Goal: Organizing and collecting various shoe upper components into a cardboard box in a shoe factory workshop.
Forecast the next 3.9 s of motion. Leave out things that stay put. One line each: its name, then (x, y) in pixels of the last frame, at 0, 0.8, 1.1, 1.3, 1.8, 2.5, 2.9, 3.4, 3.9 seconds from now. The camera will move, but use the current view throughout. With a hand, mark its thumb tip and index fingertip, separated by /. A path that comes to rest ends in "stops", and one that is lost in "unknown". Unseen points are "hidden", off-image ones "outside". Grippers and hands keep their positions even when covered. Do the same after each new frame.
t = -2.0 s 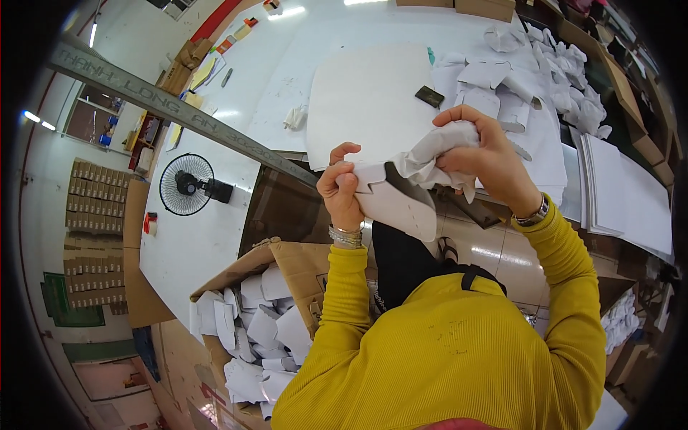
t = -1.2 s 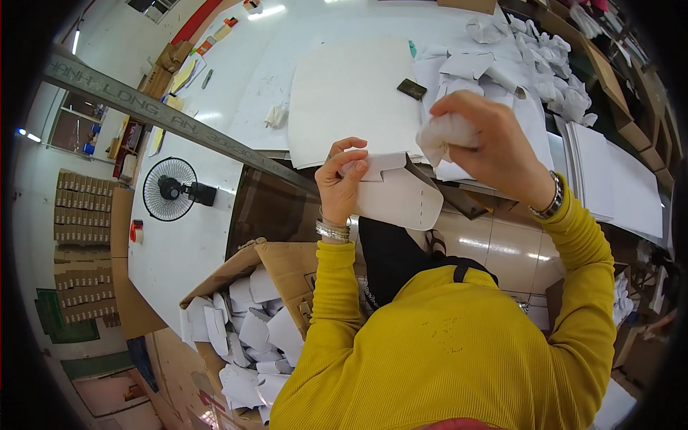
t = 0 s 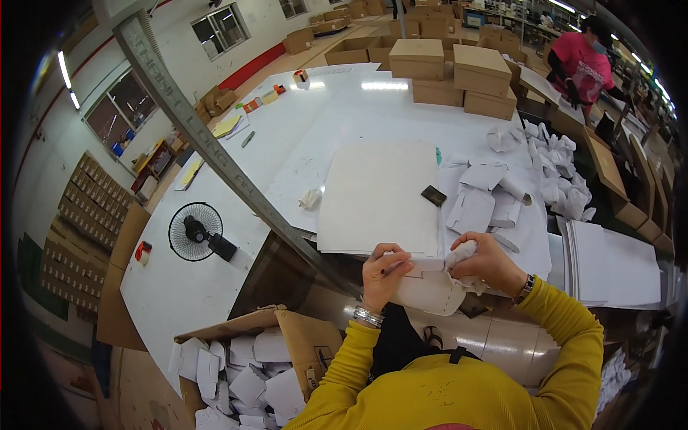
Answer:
white folded cardboard shoe insert: (427, 286) (433, 297) (430, 293) (436, 305) (446, 345) (455, 357) (450, 308) (481, 292) (488, 290)
white tissue stuffing paper: (463, 261) (468, 285) (462, 272) (469, 285) (479, 338) (462, 315) (452, 301) hidden hidden
left hand: (409, 264)/(409, 255) (419, 268)/(414, 258) (411, 265)/(407, 258) (423, 274)/(421, 267) (446, 316)/(447, 314) (456, 330)/(456, 328) (432, 276)/(435, 270) (456, 290)/(458, 264) (466, 286)/(469, 272)
right hand: (455, 276)/(453, 255) (456, 294)/(458, 278) (460, 288)/(459, 263) (469, 307)/(459, 281) (475, 354)/(480, 336) (468, 357)/(470, 345) (467, 344)/(499, 298) (483, 297)/(488, 282) (484, 292)/(490, 275)

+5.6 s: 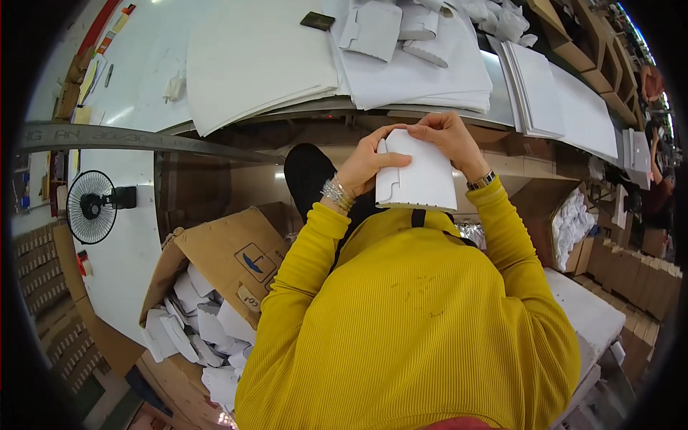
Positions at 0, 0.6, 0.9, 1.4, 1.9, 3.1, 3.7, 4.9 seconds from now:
white folded cardboard shoe insert: (415, 172) (399, 124) (384, 119) (384, 119) (440, 54) hidden hidden hidden
small dark rectangular block: (317, 20) (317, 20) (317, 20) (317, 20) (317, 20) (317, 27) (261, 84) (303, 28)
white tissue stuffing paper: (258, 62) (258, 62) (258, 62) (258, 62) (258, 62) (258, 62) (239, 61) (214, 101)
left hand: (409, 155)/(407, 128) (387, 137)/(368, 126) (368, 129)/(368, 115) (373, 133)/(365, 118) (364, 115)/(348, 99) (255, 92)/(233, 84) (264, 91)/(238, 73) (199, 132)/(196, 132)
right hand: (416, 123)/(413, 131) (404, 143)/(442, 94) (395, 146)/(428, 84) (393, 140)/(413, 92) (444, 65)/(460, 53) (334, 29)/(317, 19) (269, 91)/(257, 85) (244, 90)/(248, 58)

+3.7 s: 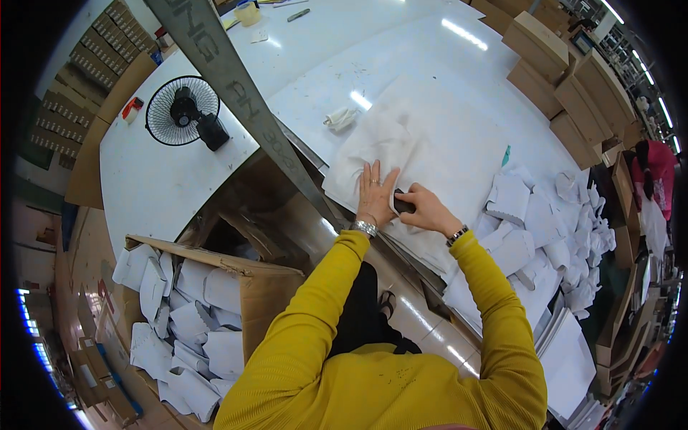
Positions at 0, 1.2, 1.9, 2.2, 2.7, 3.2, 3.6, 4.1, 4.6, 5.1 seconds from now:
small dark rectangular block: (403, 204) (470, 194) stops
white tissue stuffing paper: (403, 156) (370, 188) (394, 224) (411, 244) (424, 213) (332, 234) (314, 253) (335, 264) (306, 288) (391, 268)
white folded cardboard shoe insert: (153, 288) (153, 288) (153, 288) (153, 288) (153, 288) (153, 288) (162, 276) (134, 270) (169, 211) (334, 208)
left hand: (396, 204)/(395, 169) (338, 215)/(334, 207) (341, 258)/(384, 247) (392, 226)/(411, 246) (424, 233)/(402, 213) (167, 301)/(139, 265) (179, 292)/(156, 245) (129, 261)/(129, 238) (112, 215)/(166, 161) (274, 177)/(331, 172)
right hand: (403, 217)/(398, 198) (419, 273)/(446, 253) (372, 290)/(380, 288) (423, 261)/(424, 243) (408, 238)/(426, 193) (310, 268)/(313, 246) (289, 282)/(291, 256) (312, 296)/(313, 255) (302, 335)/(280, 293) (398, 313)/(383, 290)

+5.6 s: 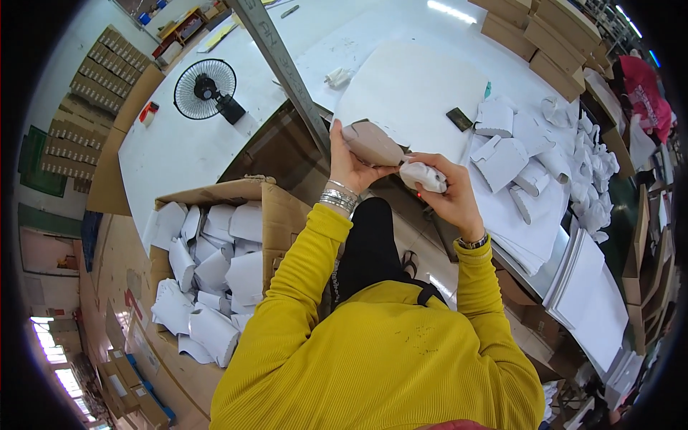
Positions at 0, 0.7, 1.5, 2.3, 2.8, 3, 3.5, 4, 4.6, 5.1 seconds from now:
small dark rectangular block: (459, 119) (459, 119) (459, 119) (459, 119) (459, 119) (459, 119) (459, 119) (459, 119) (459, 119) (419, 98)
white tissue stuffing paper: (424, 176) (440, 162) (415, 174) (431, 179) hidden hidden hidden hidden hidden hidden
white folded cardboard shoe insert: (373, 144) (380, 156) (374, 160) (403, 165) (395, 176) (412, 167) (420, 158) hidden hidden hidden
white tissue stuffing paper: (409, 99) (409, 99) (409, 99) (409, 99) (409, 99) (409, 99) (409, 99) (409, 99) (409, 99) (423, 100)
left hand: (335, 119)/(371, 127) (338, 134)/(377, 139) (340, 141)/(380, 141) (357, 143)/(402, 145) (350, 154)/(395, 153) (396, 168)/(390, 153) (411, 176)/(396, 153) (355, 224)/(335, 199) (413, 143)/(401, 116) (410, 140)/(384, 99)
right hand: (424, 187)/(413, 162) (446, 167)/(444, 138) (403, 179)/(413, 159) (429, 189)/(425, 154) (411, 198)/(414, 182) (434, 165)/(438, 152) (449, 153)/(462, 132) unknown

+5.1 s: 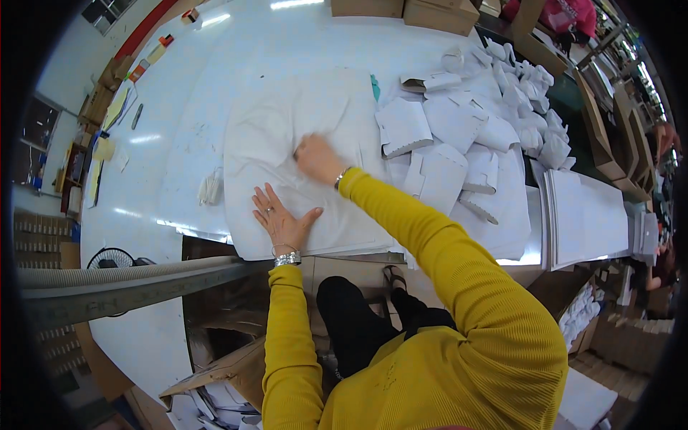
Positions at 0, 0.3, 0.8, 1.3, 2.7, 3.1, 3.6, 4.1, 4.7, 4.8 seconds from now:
small dark rectangular block: (298, 154) (323, 162) (362, 159) stops
white tissue stuffing paper: (303, 161) (275, 175) (289, 195) (377, 229) (302, 394) (270, 386) (270, 376) outside (305, 402) (304, 406)
white folded cardboard shoe insert: outside outside outside outside outside outside outside outside (236, 373) (237, 371)
left hand: (318, 212)/(263, 187) (287, 212)/(275, 200) (288, 254)/(247, 239) (338, 245)/(356, 198) outside/(208, 369) (207, 416)/(185, 426) (222, 422)/outside (227, 417)/(156, 428) (263, 362)/(219, 368) (269, 360)/(227, 369)
right hand: (302, 166)/(305, 158) (324, 174)/(320, 164) (308, 212)/(295, 192) (420, 276)/(418, 244) (313, 397)/(253, 374) (288, 385)/(264, 380) (284, 380)/(255, 362) outside/(240, 422) (316, 409)/(290, 391) (315, 409)/(289, 395)

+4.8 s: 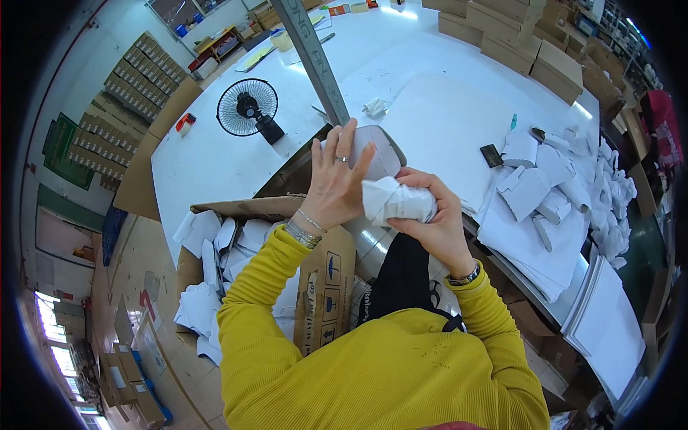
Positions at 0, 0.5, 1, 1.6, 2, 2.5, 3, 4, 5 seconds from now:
white tissue stuffing paper: (398, 202) (422, 199) (497, 199) (588, 235) (597, 373) (495, 429) (469, 411) (446, 412) (554, 416)
white folded cardboard shoe insert: (374, 154) (382, 167) (450, 291) (462, 317) (462, 317) (462, 317) (462, 317) (462, 319) (561, 383)
left hand: (371, 192)/(375, 143) (382, 194)/(389, 165) (429, 194)/(436, 166) (386, 266)/(383, 256) (467, 293)/(480, 286) (486, 337)/(493, 335) (487, 345)/(494, 339) (453, 324)/(471, 309) (572, 376)/(552, 389)
right hand: (392, 224)/(400, 183) (422, 220)/(421, 178) (491, 206)/(506, 194) (582, 240)/(599, 229) (597, 372)/(604, 379) (496, 424)/outside (470, 408)/(469, 416) (451, 410)/(442, 416) (551, 415)/(557, 419)

